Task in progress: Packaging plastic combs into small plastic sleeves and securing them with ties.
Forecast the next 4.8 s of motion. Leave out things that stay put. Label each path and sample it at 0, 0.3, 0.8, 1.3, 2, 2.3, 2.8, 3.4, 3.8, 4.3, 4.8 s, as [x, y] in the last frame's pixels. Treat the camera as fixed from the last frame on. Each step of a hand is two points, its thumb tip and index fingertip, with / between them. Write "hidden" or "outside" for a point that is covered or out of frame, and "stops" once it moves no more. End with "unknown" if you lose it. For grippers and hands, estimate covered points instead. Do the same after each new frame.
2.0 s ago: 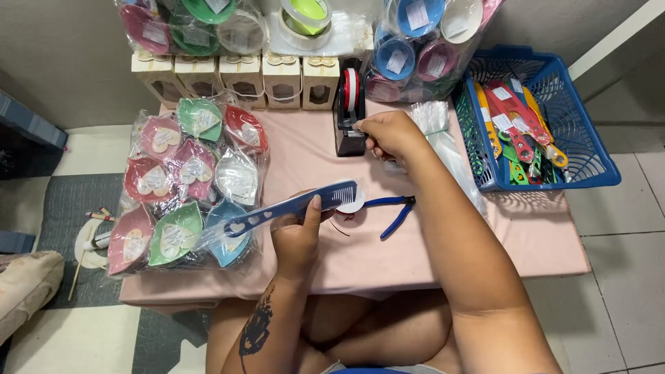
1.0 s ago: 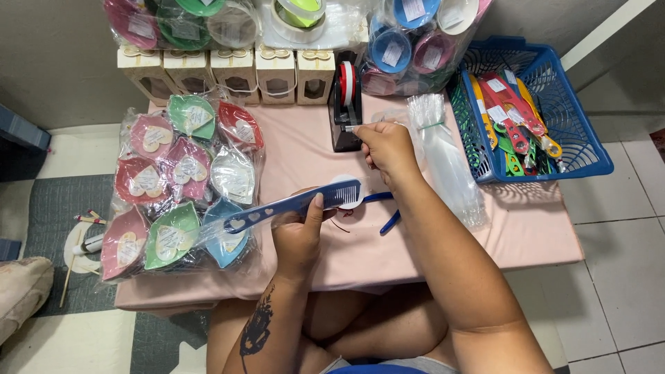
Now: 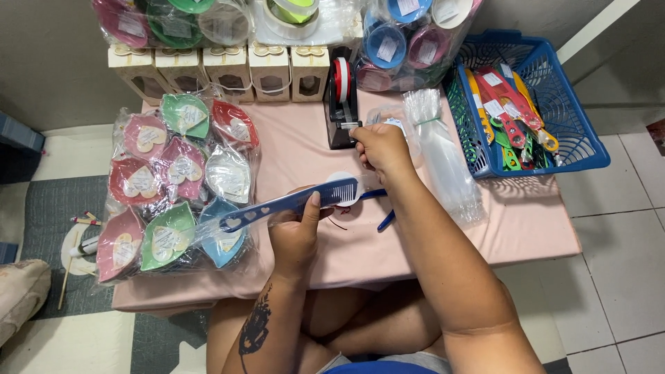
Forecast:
piece of clear tape: [349, 127] [351, 129] [346, 141] [354, 141] [367, 159] [360, 176] [330, 183] hidden hidden hidden hidden
right hand: [355, 133]/[354, 137] [355, 135]/[354, 139] [350, 145]/[346, 147] [344, 187]/[359, 140] [377, 171]/[370, 154] [368, 177]/[366, 169] [329, 200]/[331, 175] [332, 191]/[344, 178] [335, 190]/[350, 177] stops

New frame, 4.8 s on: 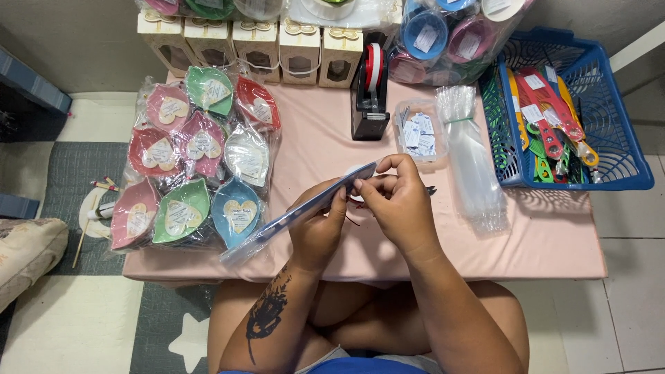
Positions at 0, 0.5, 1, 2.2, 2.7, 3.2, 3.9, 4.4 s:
blue comb in clear plastic sleeve: [312, 204] [310, 202] [306, 191] [326, 228] [344, 204] [342, 188] [332, 186] [330, 193]
left hand: [350, 187]/[348, 180] [343, 189]/[342, 181] [335, 186]/[336, 186] [350, 190]/[344, 168] [340, 188]/[352, 172] [354, 202]/[360, 207] [351, 192]/[350, 197] [350, 194]/[351, 198]
right hand: [360, 183]/[379, 170] [358, 184]/[383, 172] [352, 197]/[385, 182] [367, 222]/[364, 200] [363, 257]/[361, 244] [392, 217]/[382, 205] [392, 212]/[403, 188] [412, 197]/[419, 176]

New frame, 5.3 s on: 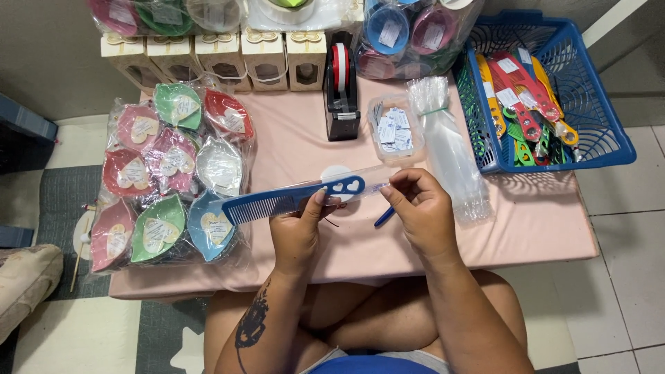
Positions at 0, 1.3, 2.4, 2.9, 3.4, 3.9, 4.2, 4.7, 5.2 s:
small white paper label: hidden hidden hidden [391, 128] [400, 132] [406, 166] [408, 165] [405, 174] [399, 182]
left hand: [322, 192]/[324, 188] [321, 195]/[321, 187] [314, 192]/[314, 190] [315, 193]/[314, 191] [309, 193]/[309, 190] [314, 194]/[308, 185] [318, 194]/[313, 185] [324, 197]/[321, 191] [322, 197]/[318, 188]
right hand: [382, 187]/[392, 179] [383, 202]/[375, 187] [390, 142]/[389, 120] [401, 134]/[399, 128] [410, 134]/[412, 127] [413, 168]/[412, 165] [415, 167]/[413, 164] [413, 176]/[414, 176] [408, 181]/[410, 181]

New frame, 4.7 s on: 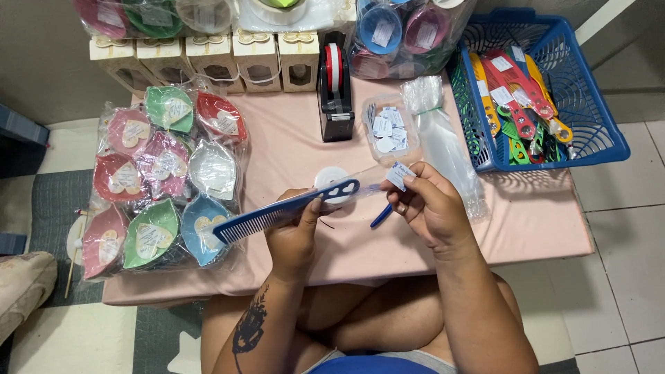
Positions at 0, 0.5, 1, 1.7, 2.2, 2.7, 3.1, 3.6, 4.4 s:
blue comb in clear plastic sleeve: [289, 208] [289, 205] [289, 202] [298, 199] [298, 198] [298, 192] [302, 194] [339, 182] [400, 166]
small white paper label: [400, 176] [395, 183] [390, 193] [381, 194] [372, 185] [353, 181] [354, 183] [391, 171] [416, 159]
left hand: [319, 200]/[316, 193] [317, 200]/[314, 190] [313, 198]/[313, 193] [323, 198]/[322, 193] [322, 194]/[324, 192] [311, 190]/[313, 189] [314, 194]/[316, 182] [289, 194]/[312, 182] [347, 215]/[339, 189]
right hand: [409, 177]/[409, 177] [404, 183]/[405, 183] [398, 193]/[396, 190] [397, 193]/[391, 191] [389, 186]/[388, 175] [370, 188]/[370, 178] [373, 188]/[372, 178] [418, 165]/[414, 158] [432, 142]/[435, 135]

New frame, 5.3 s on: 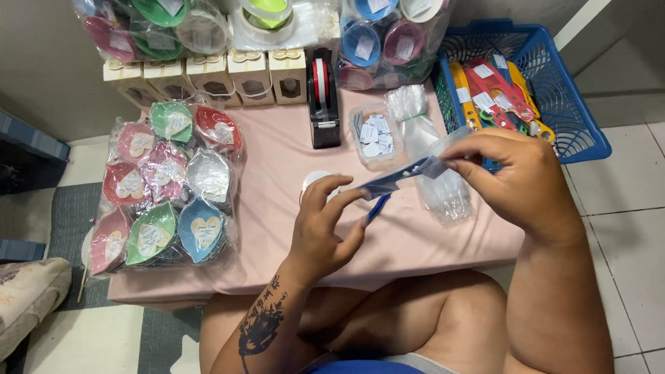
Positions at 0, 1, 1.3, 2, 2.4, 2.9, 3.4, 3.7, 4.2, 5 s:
blue comb in clear plastic sleeve: [403, 176] [406, 170] [404, 178] [399, 185] [400, 183] [398, 183] [398, 173] [405, 170] [410, 168] [425, 167]
small white paper label: [432, 168] [418, 160] [415, 168] [412, 173] [413, 168] [410, 165] [403, 169] hidden hidden [434, 163]
left hand: [362, 219]/[363, 194] [399, 197]/[415, 184] [404, 202]/[416, 192] [404, 201]/[416, 193] [404, 197]/[411, 196] [402, 192]/[404, 200] [401, 195]/[409, 170] [395, 194]/[409, 171] [404, 197]/[405, 149] [401, 194]/[400, 190]
right hand: [451, 168]/[448, 155] [446, 151]/[439, 142] [447, 151]/[437, 151] [446, 153]/[432, 149] [444, 150]/[436, 144] [453, 146]/[450, 134] [445, 152]/[439, 139] [438, 149]/[439, 143] [437, 145]/[443, 142] [491, 131]/[492, 121]

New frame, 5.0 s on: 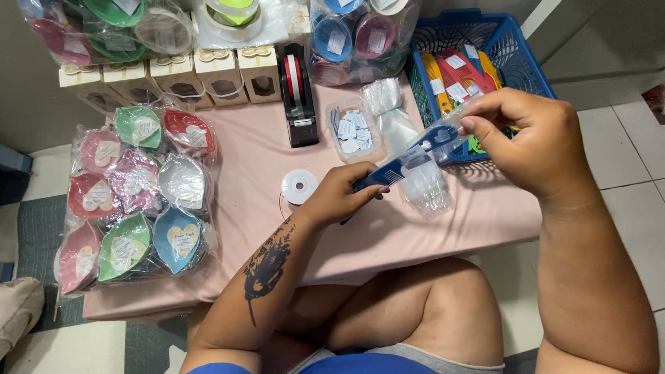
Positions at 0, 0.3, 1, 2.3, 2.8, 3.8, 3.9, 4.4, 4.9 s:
blue comb in clear plastic sleeve: [405, 162] [400, 167] [401, 164] [396, 160] [416, 163] [427, 176] [425, 178] [423, 161] [368, 163]
small white paper label: [415, 158] [408, 164] [401, 163] [390, 165] [406, 172] [416, 181] [414, 182] [420, 162] [365, 163]
left hand: [383, 190]/[383, 187] [382, 185]/[383, 185] [385, 188]/[390, 184] [381, 179]/[388, 167] [388, 186]/[387, 154] [388, 191]/[399, 196] [386, 192]/[398, 196] [382, 199]/[386, 155] [379, 170]/[382, 154]
right hand: [468, 122]/[469, 113] [454, 134]/[459, 117] [429, 140]/[439, 122] [406, 158]/[411, 151] [438, 140]/[440, 138] [464, 148]/[474, 108] [466, 159]/[458, 129] [472, 163]/[477, 150] [437, 171]/[435, 164]

